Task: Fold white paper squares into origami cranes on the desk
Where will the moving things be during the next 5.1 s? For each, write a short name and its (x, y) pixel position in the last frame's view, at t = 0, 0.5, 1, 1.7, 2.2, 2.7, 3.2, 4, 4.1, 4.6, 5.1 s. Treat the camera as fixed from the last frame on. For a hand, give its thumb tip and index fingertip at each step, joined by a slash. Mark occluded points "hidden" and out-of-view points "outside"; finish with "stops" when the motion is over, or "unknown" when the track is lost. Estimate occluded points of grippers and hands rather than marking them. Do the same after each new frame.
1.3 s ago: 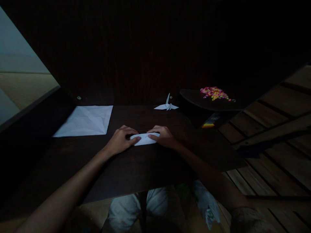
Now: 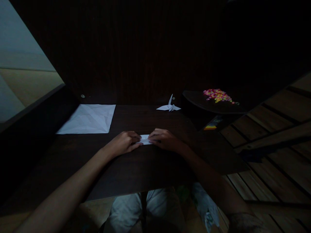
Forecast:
left hand: (142, 145)/(142, 143) (140, 142)/(143, 142) (138, 140)/(141, 134) (143, 140)/(144, 140) (145, 140)/(145, 140) (142, 139)/(142, 139) (145, 139)/(146, 139) (146, 138)/(146, 139) (146, 138)/(146, 139) (146, 138)/(145, 139) (145, 138)/(146, 132)
right hand: (150, 144)/(147, 143) (151, 142)/(147, 142) (153, 137)/(149, 136) (151, 139)/(147, 135) (147, 139)/(145, 135) (151, 137)/(150, 137) (150, 136)/(150, 138) (149, 136)/(149, 138) (148, 136)/(150, 138) (149, 136)/(151, 139) (150, 137)/(150, 135)

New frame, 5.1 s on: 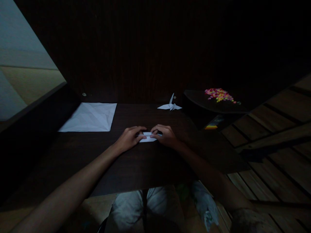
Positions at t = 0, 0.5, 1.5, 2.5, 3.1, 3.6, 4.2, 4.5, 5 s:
left hand: (146, 137)/(147, 131) (146, 137)/(146, 136) (147, 141)/(144, 141) (143, 139)/(145, 129) (145, 137)/(144, 137) (143, 135)/(143, 134) (140, 133)/(142, 133) (138, 133)/(140, 133) (141, 143)/(142, 142)
right hand: (150, 136)/(151, 134) (151, 137)/(153, 137) (148, 139)/(149, 140) (150, 139)/(149, 134) (149, 136)/(149, 135) (151, 135)/(151, 131) (152, 134)/(150, 131) (153, 134)/(150, 134) (155, 142)/(150, 141)

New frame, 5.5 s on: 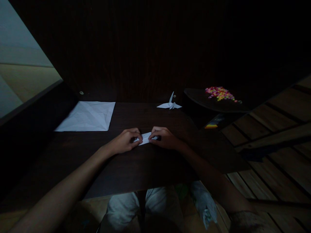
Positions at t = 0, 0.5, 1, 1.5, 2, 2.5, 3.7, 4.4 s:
partly folded white origami paper: (146, 138) (145, 138) (143, 139) (141, 140) stops
left hand: (141, 141)/(143, 142) (141, 143)/(138, 145) (139, 145)/(134, 147) (135, 143)/(140, 145) (133, 143)/(137, 146) (133, 144)/(135, 148) (137, 146)/(134, 148) (137, 146)/(135, 148)
right hand: (150, 141)/(149, 141) (147, 142)/(150, 142) (147, 140)/(149, 141) (143, 146)/(143, 146) (142, 144)/(143, 145) stops

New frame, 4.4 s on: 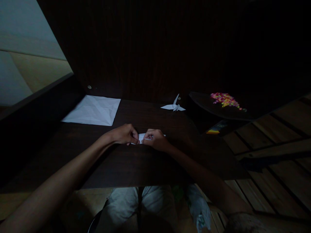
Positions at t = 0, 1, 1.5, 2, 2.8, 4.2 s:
partly folded white origami paper: (142, 138) (142, 138) (142, 138) (142, 138) (146, 138) (150, 137)
left hand: (139, 144)/(137, 145) (139, 143)/(135, 145) (135, 148)/(135, 139) (137, 143)/(135, 138) (143, 141)/(143, 134) (146, 142)/(147, 141)
right hand: (143, 142)/(144, 142) (141, 143)/(144, 141) (141, 143)/(149, 137) (141, 142)/(151, 137) (149, 136)/(152, 136) (159, 138)/(156, 138)

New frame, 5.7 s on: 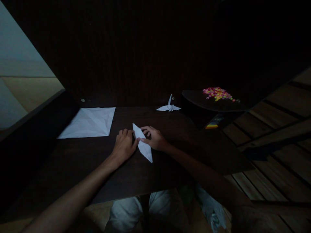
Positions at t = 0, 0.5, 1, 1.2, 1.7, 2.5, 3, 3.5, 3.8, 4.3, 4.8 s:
partly folded white origami paper: (142, 142) (144, 134) (139, 134) (136, 132) (132, 130) (131, 132) stops
left hand: (139, 138)/(135, 134) (140, 132)/(132, 125) (141, 133)/(140, 132) (137, 129)/(135, 130) (133, 127)/(131, 130) (136, 130)/(134, 128) (139, 133)/(136, 130) (139, 135)/(136, 130) (139, 135)/(136, 131) (138, 134)/(135, 129) (139, 134)/(135, 128)
right hand: (141, 140)/(141, 131) (142, 133)/(148, 123) (141, 136)/(145, 128) (142, 133)/(143, 130) (143, 135)/(142, 135) (142, 136)/(141, 139) (142, 140)/(142, 139) (142, 141)/(141, 140) (142, 139)/(142, 140) (145, 139)/(140, 139) (143, 138)/(141, 139)

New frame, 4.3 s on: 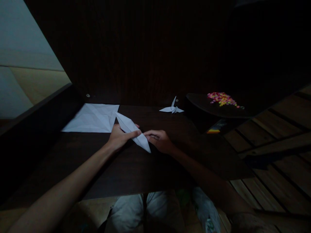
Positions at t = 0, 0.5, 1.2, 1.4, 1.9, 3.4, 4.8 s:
partly folded white origami paper: (135, 133) (135, 132) (143, 129) (144, 129) (146, 128) (147, 133) (143, 135)
left hand: (140, 133)/(138, 127) (141, 133)/(138, 127) (144, 133)/(142, 126) (142, 132)/(134, 121) (142, 132)/(140, 126) (146, 133)/(145, 133) (138, 126)/(138, 131)
right hand: (147, 138)/(142, 138) (145, 137)/(143, 138) (148, 130)/(149, 133) (148, 131)/(150, 133) (149, 128)/(151, 132) (146, 132)/(145, 134) (142, 143)/(144, 141)

